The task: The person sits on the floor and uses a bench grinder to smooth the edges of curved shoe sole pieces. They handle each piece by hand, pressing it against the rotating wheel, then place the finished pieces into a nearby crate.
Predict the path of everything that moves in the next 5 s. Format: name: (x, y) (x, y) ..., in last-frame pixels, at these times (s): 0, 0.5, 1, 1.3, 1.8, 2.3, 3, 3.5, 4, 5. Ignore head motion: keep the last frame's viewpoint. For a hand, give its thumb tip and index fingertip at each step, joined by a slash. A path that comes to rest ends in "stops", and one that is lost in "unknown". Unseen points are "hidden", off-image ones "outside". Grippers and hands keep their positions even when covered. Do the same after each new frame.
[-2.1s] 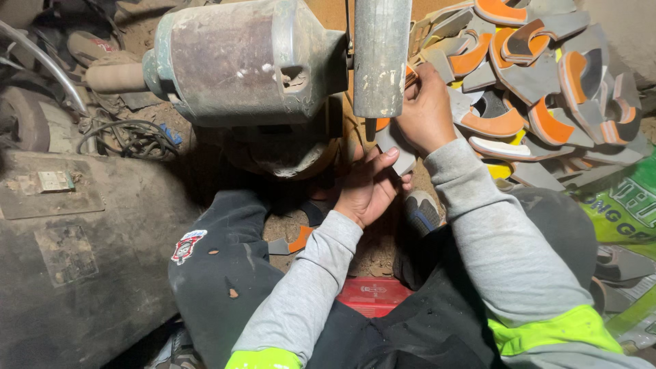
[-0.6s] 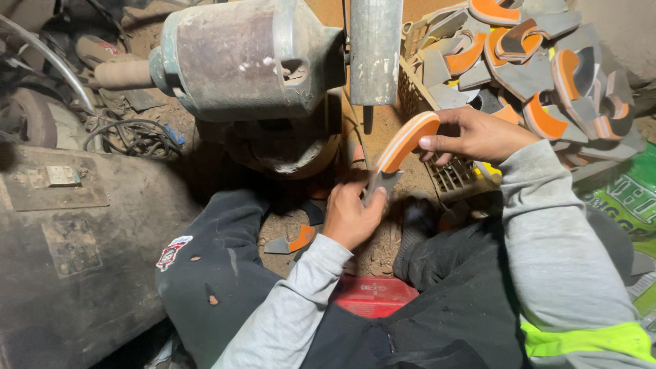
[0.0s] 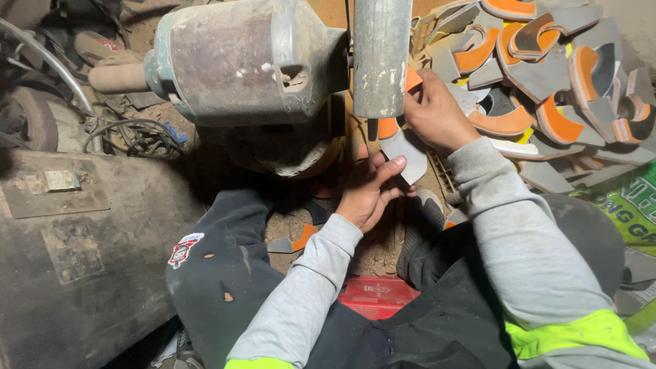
curved orange and gray sole piece: (393, 133) (394, 133) (406, 163) (407, 164) (405, 141) (406, 138) (404, 125) (416, 136) (401, 135) (404, 145)
left hand: (397, 162)/(406, 155) (407, 161)/(417, 161) (388, 198)/(387, 174) (385, 192)/(389, 169) (427, 173)/(422, 176) (446, 161)/(444, 156) (448, 154)/(448, 130) (435, 170)/(416, 143) (448, 167)/(434, 152) (425, 173)/(428, 166)
right hand: (398, 92)/(404, 81) (388, 94)/(396, 74) (428, 167)/(410, 147) (432, 164)/(411, 146) (401, 162)/(413, 110) (409, 156)/(400, 114) (399, 135)/(413, 113) (418, 139)/(405, 109) (406, 149)/(393, 118) (396, 117)/(398, 102)

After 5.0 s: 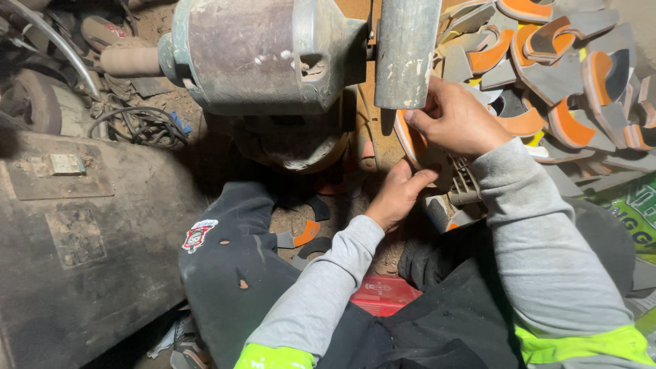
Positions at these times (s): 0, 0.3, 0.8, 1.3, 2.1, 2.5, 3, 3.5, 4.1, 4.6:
curved orange and gray sole piece: (412, 144) (408, 137) (406, 126) (420, 146) (417, 154) (418, 141) (422, 158) (434, 167) (428, 159) (401, 130)
left hand: (432, 172)/(435, 165) (425, 165)/(428, 164) (421, 142)/(421, 147) (443, 186)/(450, 186) (440, 194)/(444, 189) (450, 186)/(424, 148) (438, 200)/(442, 183) (457, 175)/(460, 182) (440, 203)/(439, 206) (395, 162)/(389, 162)
right hand: (407, 115)/(409, 99) (413, 112)/(414, 96) (412, 87)/(419, 77) (433, 119)/(441, 104) (427, 153)/(429, 143) (418, 140)/(429, 119) (421, 116)/(411, 119) (414, 99)/(418, 108) (421, 129)/(417, 130) (409, 126)/(418, 85)

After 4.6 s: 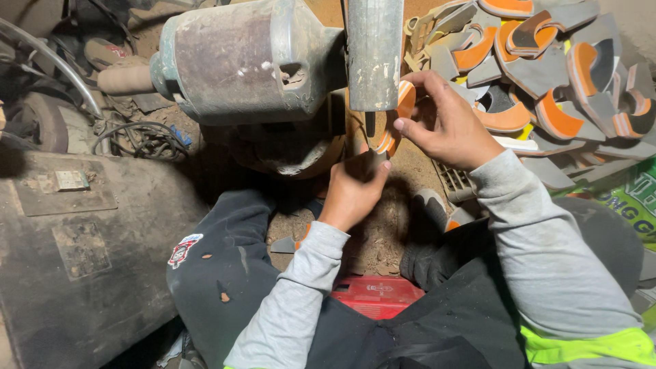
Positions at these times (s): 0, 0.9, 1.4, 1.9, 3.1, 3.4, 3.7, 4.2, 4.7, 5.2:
curved orange and gray sole piece: (391, 131) (387, 129) (386, 128) (379, 137) (382, 132) (378, 137) (371, 149) (366, 157) (377, 145) (382, 133)
left hand: (387, 162)/(382, 163) (385, 155)/(380, 157) (380, 157)/(375, 157) (354, 174)/(360, 165) (354, 169)/(357, 161) (348, 170)/(351, 167) (343, 172)/(342, 173) (343, 175)/(335, 177) (345, 178)/(352, 166) (358, 171)/(359, 164)
right hand: (398, 126)/(404, 86) (397, 114)/(408, 66) (394, 114)/(404, 68) (390, 124)/(401, 86) (396, 116)/(415, 80) (390, 123)/(408, 90) (386, 131)/(400, 104) (382, 143)/(399, 120) (396, 132)/(414, 99) (396, 116)/(412, 75)

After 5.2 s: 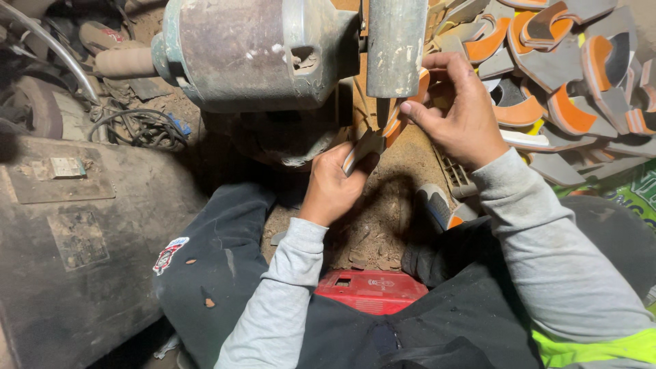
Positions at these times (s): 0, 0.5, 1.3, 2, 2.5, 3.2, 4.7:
curved orange and gray sole piece: (390, 125) (373, 145) (386, 136) (394, 126) (391, 128) (364, 159) (390, 130)
left hand: (364, 163)/(365, 156) (351, 164)/(348, 165) (357, 176)/(355, 165) (378, 164)/(375, 152) (363, 164)/(367, 153) (337, 184)/(338, 168) (364, 147)/(368, 135)
right hand: (405, 108)/(423, 65) (390, 126)/(408, 100) (412, 124)/(430, 85) (407, 104)/(427, 58) (405, 108)/(424, 67) (383, 157)/(405, 130) (411, 103)/(432, 74)

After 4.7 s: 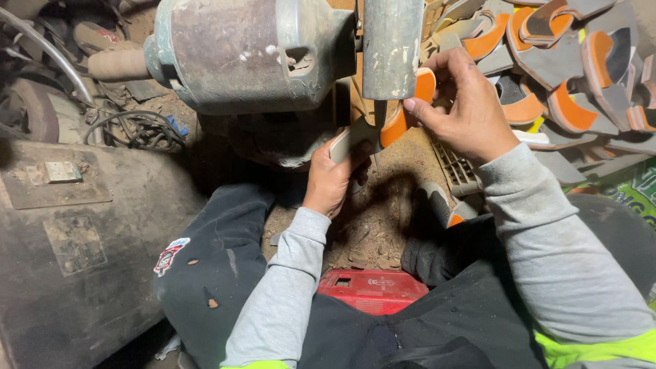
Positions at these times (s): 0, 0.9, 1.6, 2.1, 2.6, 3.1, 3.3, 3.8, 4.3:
curved orange and gray sole piece: (388, 129) (367, 151) (369, 142) (378, 146) (391, 130) (386, 131) (375, 139) (352, 159) (390, 131)
left hand: (362, 147)/(367, 134) (344, 165)/(342, 151) (336, 148)/(337, 155) (341, 151)/(347, 144) (352, 145)/(368, 142) (348, 145)/(360, 139) (341, 146)/(351, 138) (325, 153)/(332, 149) (351, 146)/(367, 138)
right hand: (409, 102)/(430, 72) (402, 148)/(410, 128) (399, 121)/(409, 105) (414, 123)/(421, 116) (418, 88)/(428, 94) (408, 89)/(416, 99) (404, 104)/(402, 104) (392, 159)/(395, 158) (415, 95)/(420, 100)

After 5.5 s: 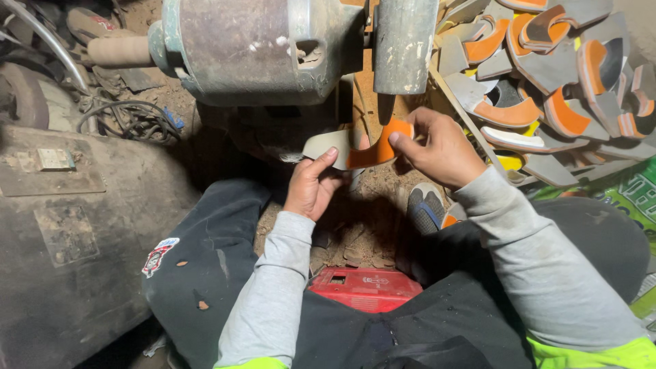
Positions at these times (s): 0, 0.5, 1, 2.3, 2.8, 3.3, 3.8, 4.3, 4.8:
curved orange and gray sole piece: (364, 155) (378, 141) (390, 127) (368, 149) (392, 132) (394, 129) (391, 129) (373, 139) (361, 151)
left hand: (330, 151)/(340, 144) (346, 142)/(349, 131) (358, 143)/(372, 136) (344, 147)/(348, 138) (361, 150)/(379, 143) (366, 144)/(383, 141) (359, 140)/(376, 141) (340, 143)/(352, 138) (335, 162)/(339, 148)
right hand: (395, 138)/(400, 139) (415, 114)/(418, 122) (422, 86)/(427, 92) (410, 135)/(410, 137) (426, 83)/(430, 90) (426, 78)/(429, 85) (426, 84)/(430, 92) (405, 110)/(400, 102) (400, 151)/(405, 139)

